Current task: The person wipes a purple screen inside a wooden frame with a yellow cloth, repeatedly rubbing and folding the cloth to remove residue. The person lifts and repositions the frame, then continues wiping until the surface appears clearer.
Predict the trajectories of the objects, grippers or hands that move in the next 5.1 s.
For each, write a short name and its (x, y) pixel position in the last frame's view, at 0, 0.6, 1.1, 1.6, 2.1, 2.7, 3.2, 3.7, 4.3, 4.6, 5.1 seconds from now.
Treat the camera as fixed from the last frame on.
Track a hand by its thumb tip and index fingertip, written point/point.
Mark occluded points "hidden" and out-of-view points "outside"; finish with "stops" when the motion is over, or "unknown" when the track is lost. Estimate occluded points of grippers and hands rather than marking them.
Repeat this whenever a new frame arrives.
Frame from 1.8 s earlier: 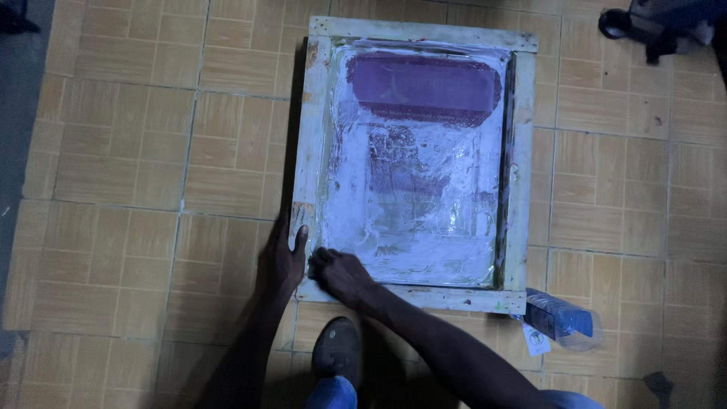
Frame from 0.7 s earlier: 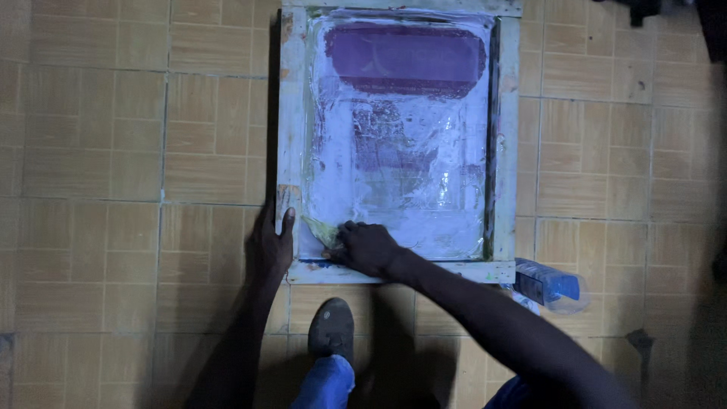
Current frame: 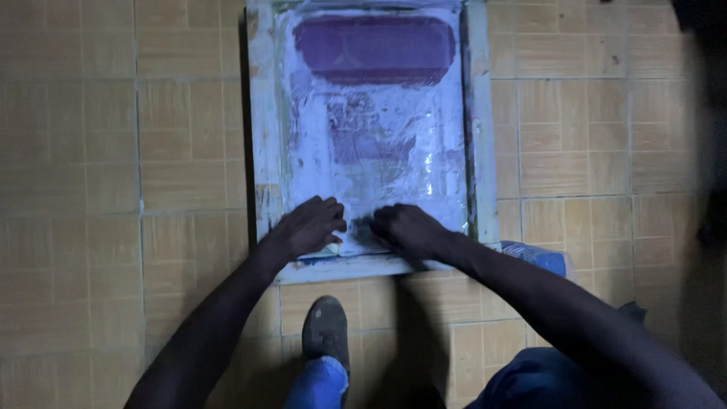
yellowish paint-covered tape sheet: (373, 176) (370, 176) (375, 179) (373, 179) (372, 176) (371, 176) (373, 173) (374, 174) (393, 192) stops
left hand: (341, 244)/(340, 228) (338, 251)/(333, 245) (341, 219)/(335, 219) (353, 208)/(354, 202) (368, 251)/(368, 240) (362, 219)/(368, 216) (380, 180)/(387, 200) (464, 245)/(463, 237) (407, 174)/(418, 163) (398, 152)/(411, 161) (392, 261)/(382, 264)
right hand: (376, 238)/(378, 233) (396, 278)/(370, 260) (390, 278)/(364, 272) (386, 276)/(365, 254) (393, 258)/(390, 246) (403, 271)/(370, 265) (398, 272)/(369, 259) (394, 277)/(387, 264) (395, 274)/(374, 256) (392, 276)/(377, 256) (391, 254)/(380, 242)

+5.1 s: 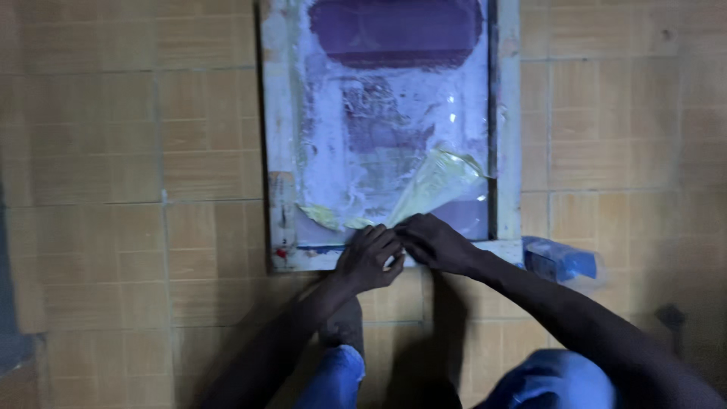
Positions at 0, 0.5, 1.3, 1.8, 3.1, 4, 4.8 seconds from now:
yellowish paint-covered tape sheet: (409, 187) (409, 187) (413, 172) (415, 173) (416, 170) (395, 156) (396, 160)
left hand: (405, 254)/(395, 257) (405, 245)/(398, 243) (416, 271)/(414, 246) (416, 268)/(412, 244) (396, 186)/(395, 154) (437, 193)/(431, 185) (478, 195)/(487, 165)
right hand: (405, 247)/(395, 235) (314, 222)/(319, 202) (416, 139)/(431, 133) (444, 215)/(448, 212) (418, 259)/(429, 236) (417, 247)/(422, 235) (420, 242)/(431, 237)

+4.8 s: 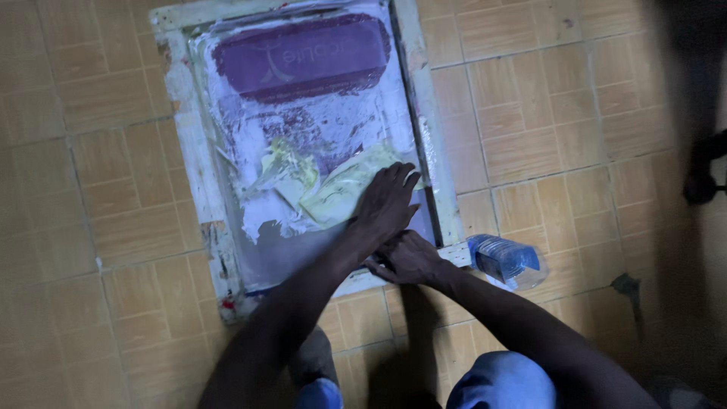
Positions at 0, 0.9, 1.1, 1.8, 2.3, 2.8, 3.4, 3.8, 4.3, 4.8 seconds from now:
cut plastic bottle with blue label: (508, 260) (508, 260) (508, 260) (508, 260) (508, 260) (509, 269) (510, 278) (532, 312) (526, 344) (525, 348)
small white card: (504, 285) (504, 285) (504, 285) (504, 285) (504, 285) (504, 285) (514, 314) (522, 345) (513, 354) (503, 363)
left hand: (417, 206)/(419, 175) (355, 137)/(346, 138) (353, 160)/(342, 129) (388, 261)/(387, 246) (434, 272)/(440, 258) (482, 282)/(506, 246) (502, 300)/(520, 262) (527, 330)/(550, 296) (528, 363)/(547, 328) (528, 361)/(556, 336)
right hand: (367, 265)/(378, 256) (366, 265)/(376, 255) (369, 262)/(376, 251) (397, 235)/(397, 228) (487, 218)/(486, 211) (568, 275)/(558, 263) (510, 340)/(519, 319) (504, 356)/(522, 337) (509, 360)/(528, 351) (476, 378)/(509, 359)

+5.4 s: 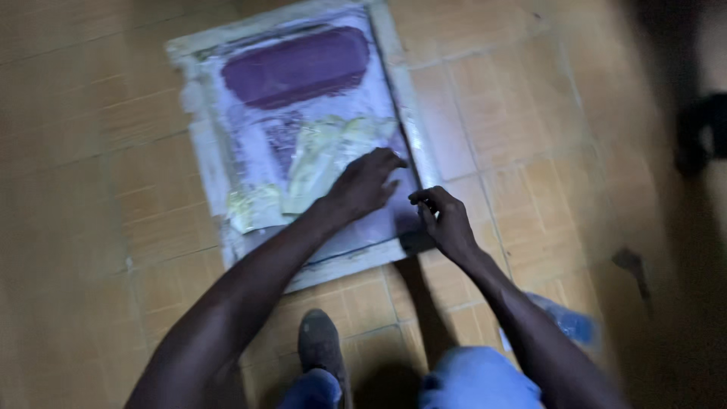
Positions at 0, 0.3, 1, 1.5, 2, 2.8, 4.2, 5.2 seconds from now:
yellowish paint-covered tape sheet: (312, 170) (312, 170) (328, 165) (339, 149) (335, 147) (345, 141) (338, 152) (335, 143)
left hand: (400, 181)/(405, 163) (291, 223)/(290, 219) (302, 244)/(293, 241) (297, 234)/(291, 221) (299, 234)/(291, 221) (312, 246)/(315, 246) (312, 246)/(319, 244) (303, 248)/(309, 236)
right hand: (421, 206)/(410, 199) (357, 236)/(356, 226) (254, 225)/(249, 201) (311, 93)/(325, 94) (331, 111)/(321, 85) (326, 195)/(326, 192) (382, 253)/(366, 247) (296, 191)/(301, 189)

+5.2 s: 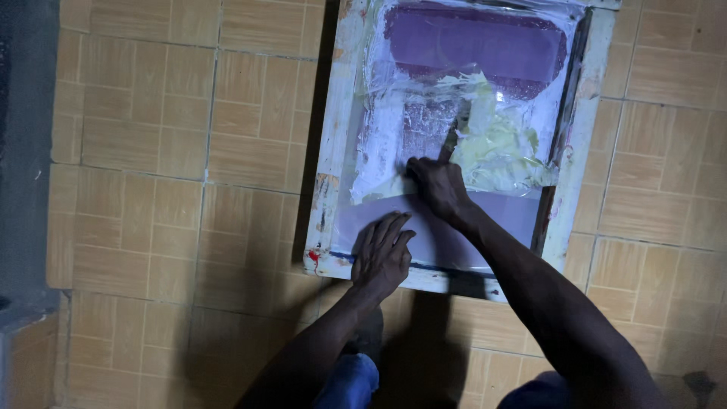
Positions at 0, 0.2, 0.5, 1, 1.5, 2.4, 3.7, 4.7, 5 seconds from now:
yellowish paint-covered tape sheet: (483, 148) (484, 144) (482, 142) (478, 145) (465, 132) (474, 143) (488, 96) (453, 104) (479, 102)
left hand: (406, 246)/(413, 235) (407, 242)/(412, 230) (409, 244)/(416, 221) (412, 250)/(407, 229) (404, 248)/(414, 220) (433, 210)/(435, 190) (465, 72)/(463, 67) (525, 142)/(514, 132) (510, 57)/(531, 51)
right hand: (409, 175)/(412, 175) (413, 162)/(414, 157) (396, 176)/(380, 153) (357, 188)/(358, 165) (416, 113)/(427, 110) (451, 235)/(447, 204) (451, 238)/(443, 205) (444, 245)/(446, 207) (451, 246)/(447, 204)

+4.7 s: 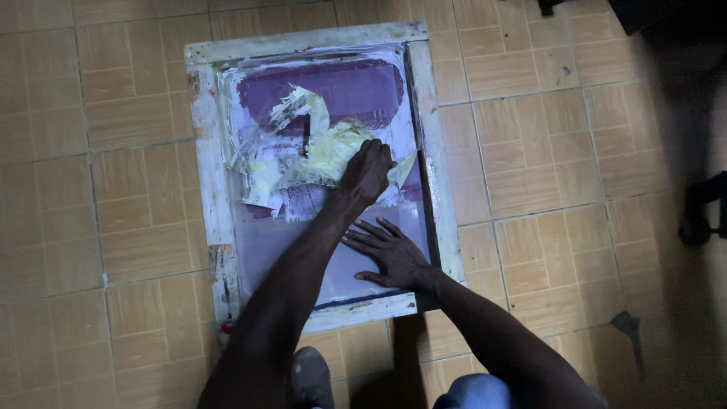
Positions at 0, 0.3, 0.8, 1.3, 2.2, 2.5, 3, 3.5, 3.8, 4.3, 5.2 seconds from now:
yellowish paint-covered tape sheet: (324, 148) (332, 145) (332, 152) (327, 156) (312, 165) (303, 153) (298, 160) (296, 166) (303, 166) (301, 177) (300, 175)
left hand: (396, 163)/(385, 157) (340, 103)/(354, 95) (395, 189)/(396, 177) (422, 176)/(413, 164) (396, 164)/(392, 167) (377, 151)/(374, 154) (378, 156)/(368, 157) (374, 160)/(362, 159) (380, 163)/(363, 158) (380, 170)/(360, 151) (363, 165)/(362, 157)
right hand: (351, 277)/(342, 241) (355, 277)/(340, 239) (362, 257)/(356, 230) (378, 231)/(384, 206) (387, 209)/(404, 179) (386, 208)/(403, 177) (387, 211)/(401, 179) (429, 163)/(442, 147) (431, 158)/(437, 158) (440, 221)/(440, 215) (382, 167)/(381, 163)

